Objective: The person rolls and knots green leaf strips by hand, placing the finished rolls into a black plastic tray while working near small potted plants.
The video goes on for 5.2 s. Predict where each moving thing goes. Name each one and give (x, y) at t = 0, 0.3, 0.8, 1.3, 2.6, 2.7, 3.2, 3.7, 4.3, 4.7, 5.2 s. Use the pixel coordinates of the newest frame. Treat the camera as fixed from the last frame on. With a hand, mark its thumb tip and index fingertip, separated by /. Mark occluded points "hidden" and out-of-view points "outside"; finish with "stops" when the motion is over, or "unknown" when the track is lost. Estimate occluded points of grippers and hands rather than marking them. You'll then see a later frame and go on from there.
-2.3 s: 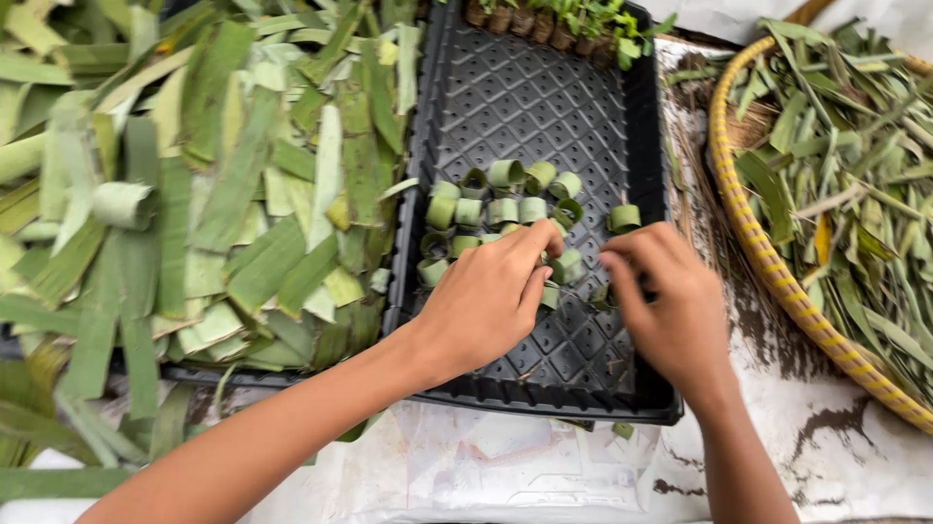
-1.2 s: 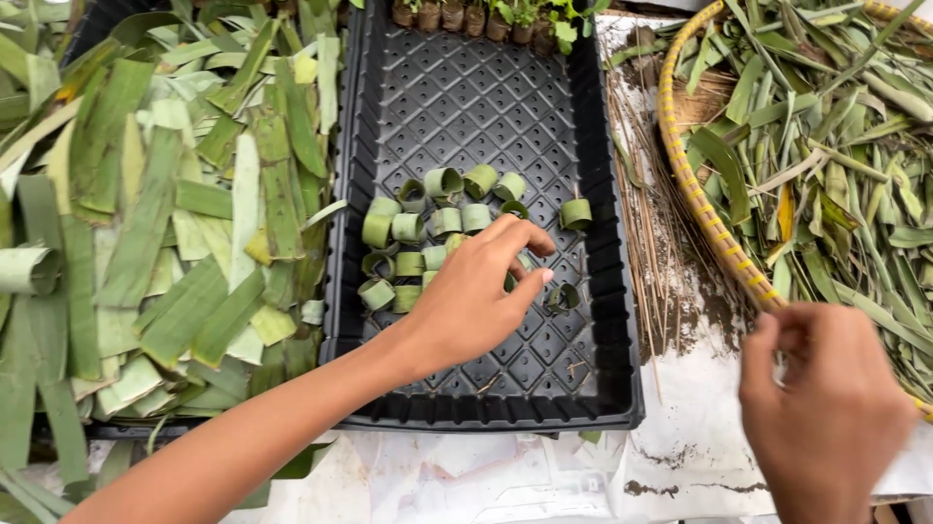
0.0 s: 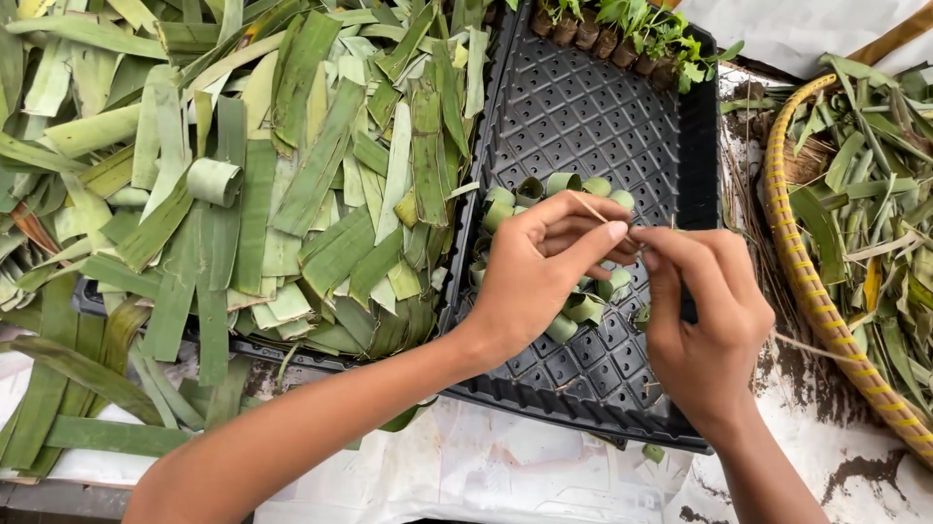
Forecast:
thin wooden stick: (714, 298) (785, 315) (768, 327) (718, 314) (632, 278) (631, 277) (661, 275) (722, 287) (834, 310) (850, 326) (812, 332)
green leaf strip with pale underside: (340, 252) (340, 252) (340, 252) (340, 252) (351, 160) (379, 163) (428, 181) (532, 187) (646, 195) (658, 202) (639, 217)
left hand: (623, 230)/(626, 222) (573, 228)/(585, 230) (585, 260)/(580, 286) (478, 256)/(509, 231) (333, 189)/(337, 203) (356, 191)/(354, 208) (385, 226)/(373, 222) (490, 226)/(492, 233) (632, 216)/(648, 212) (614, 217)/(635, 206) (608, 207)/(638, 195)
right hand: (663, 247)/(644, 232) (687, 261)/(671, 260) (654, 292)/(649, 274) (542, 266)/(540, 248) (403, 208)/(403, 186) (415, 188)/(425, 176) (483, 149)/(491, 148) (577, 161)/(588, 155) (675, 206)/(644, 209) (678, 202)/(681, 174) (647, 236)/(635, 224)

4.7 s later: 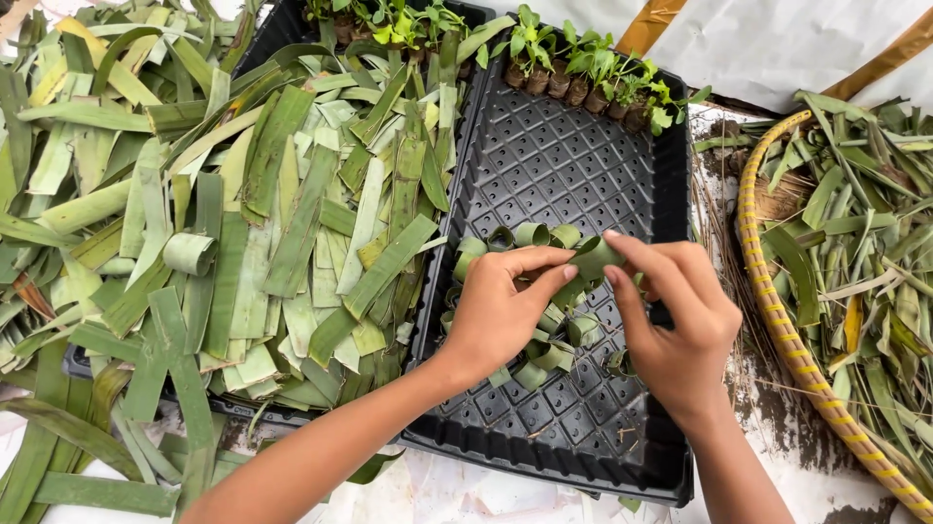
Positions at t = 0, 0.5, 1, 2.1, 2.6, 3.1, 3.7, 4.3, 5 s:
thin wooden stick: (773, 386) (739, 391) (739, 382) (752, 400) (752, 395) (746, 393) (740, 376) (740, 340) (735, 335)
green leaf strip with pale underside: (595, 259) (577, 274) (568, 277) (563, 255) (551, 244) (564, 251) (572, 255) (568, 261) (564, 267)
left hand: (564, 269)/(583, 258) (556, 260)/(584, 247) (568, 270)/(579, 243) (552, 262)/(559, 259) (542, 257)/(552, 253) (555, 259)/(566, 257) (556, 268)/(566, 274) (549, 257)/(567, 260) (550, 260)/(570, 272)
right hand: (614, 258)/(612, 234) (589, 290)/(574, 281) (592, 294)/(593, 283) (583, 283)/(579, 278) (588, 286)/(582, 289) (586, 272)/(572, 271) (584, 279)/(573, 281) (588, 271)/(581, 287) (587, 270)/(577, 291)

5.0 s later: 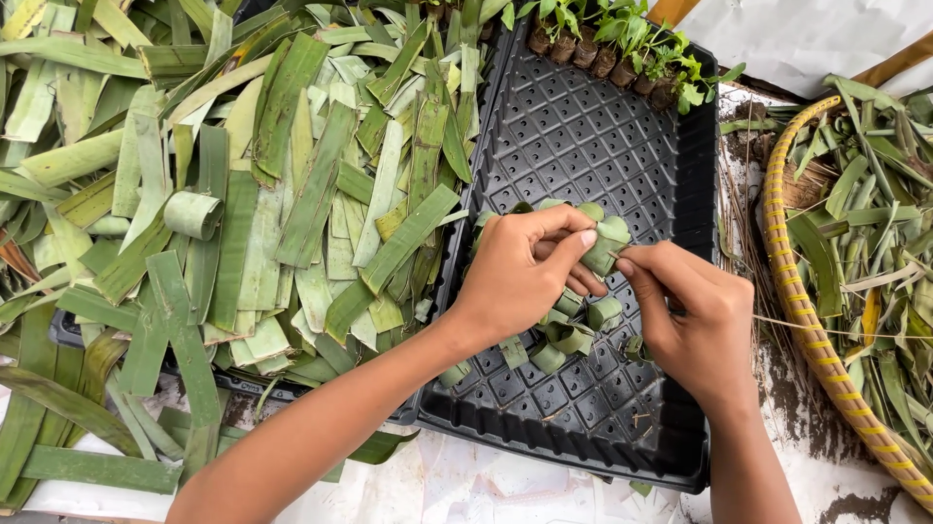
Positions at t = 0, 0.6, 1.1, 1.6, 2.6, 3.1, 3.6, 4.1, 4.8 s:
thin wooden stick: (787, 325) (774, 339) (784, 362) (776, 328) (809, 336) (819, 344) (712, 329) (622, 311) (573, 312)
green leaf strip with pale underside: (605, 246) (592, 252) (601, 248) (616, 236) (596, 221) (580, 251) hidden hidden hidden
long green leaf strip: (315, 185) (315, 185) (315, 185) (315, 185) (315, 185) (315, 185) (315, 185) (315, 185) (341, 236)
left hand: (587, 239)/(607, 252) (579, 237)/(600, 256) (583, 237)/(604, 251) (606, 257)/(615, 251) (588, 231)/(592, 212) (570, 250)/(572, 257) (366, 237)/(369, 229) (292, 275)/(303, 271) (318, 240)/(317, 207)
right hand: (625, 251)/(613, 272) (617, 254)/(605, 271) (635, 247)/(622, 256) (630, 252)/(622, 260) (659, 258)/(657, 271) (617, 297)/(613, 280) (489, 287)/(491, 272) (343, 291)/(375, 252) (386, 241)/(376, 250)

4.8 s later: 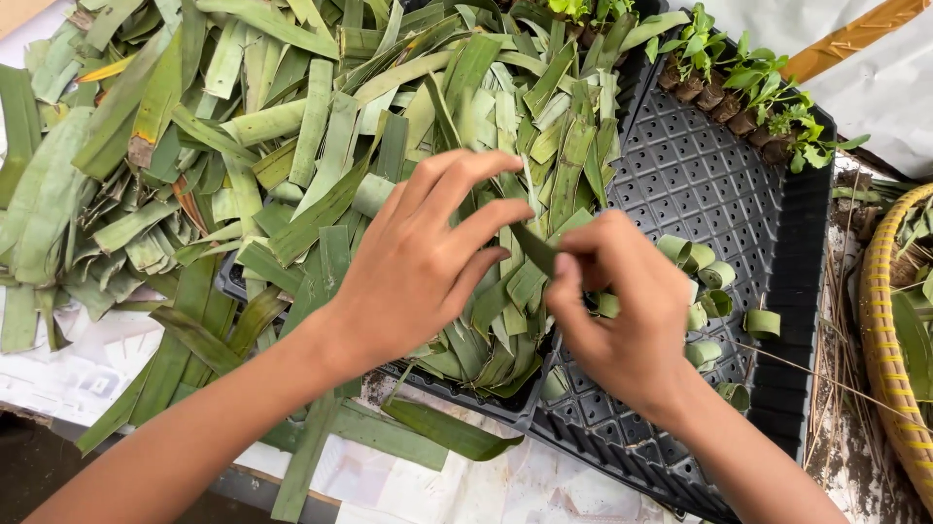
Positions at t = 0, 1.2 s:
thin wooden stick: (787, 364) (810, 375)
light green leaf strip: (569, 229) (534, 247)
long green leaf strip: (531, 245) (520, 179)
left hand: (503, 243)/(519, 214) (493, 193)/(490, 198)
right hand: (571, 257)/(564, 264) (549, 315)/(564, 276)

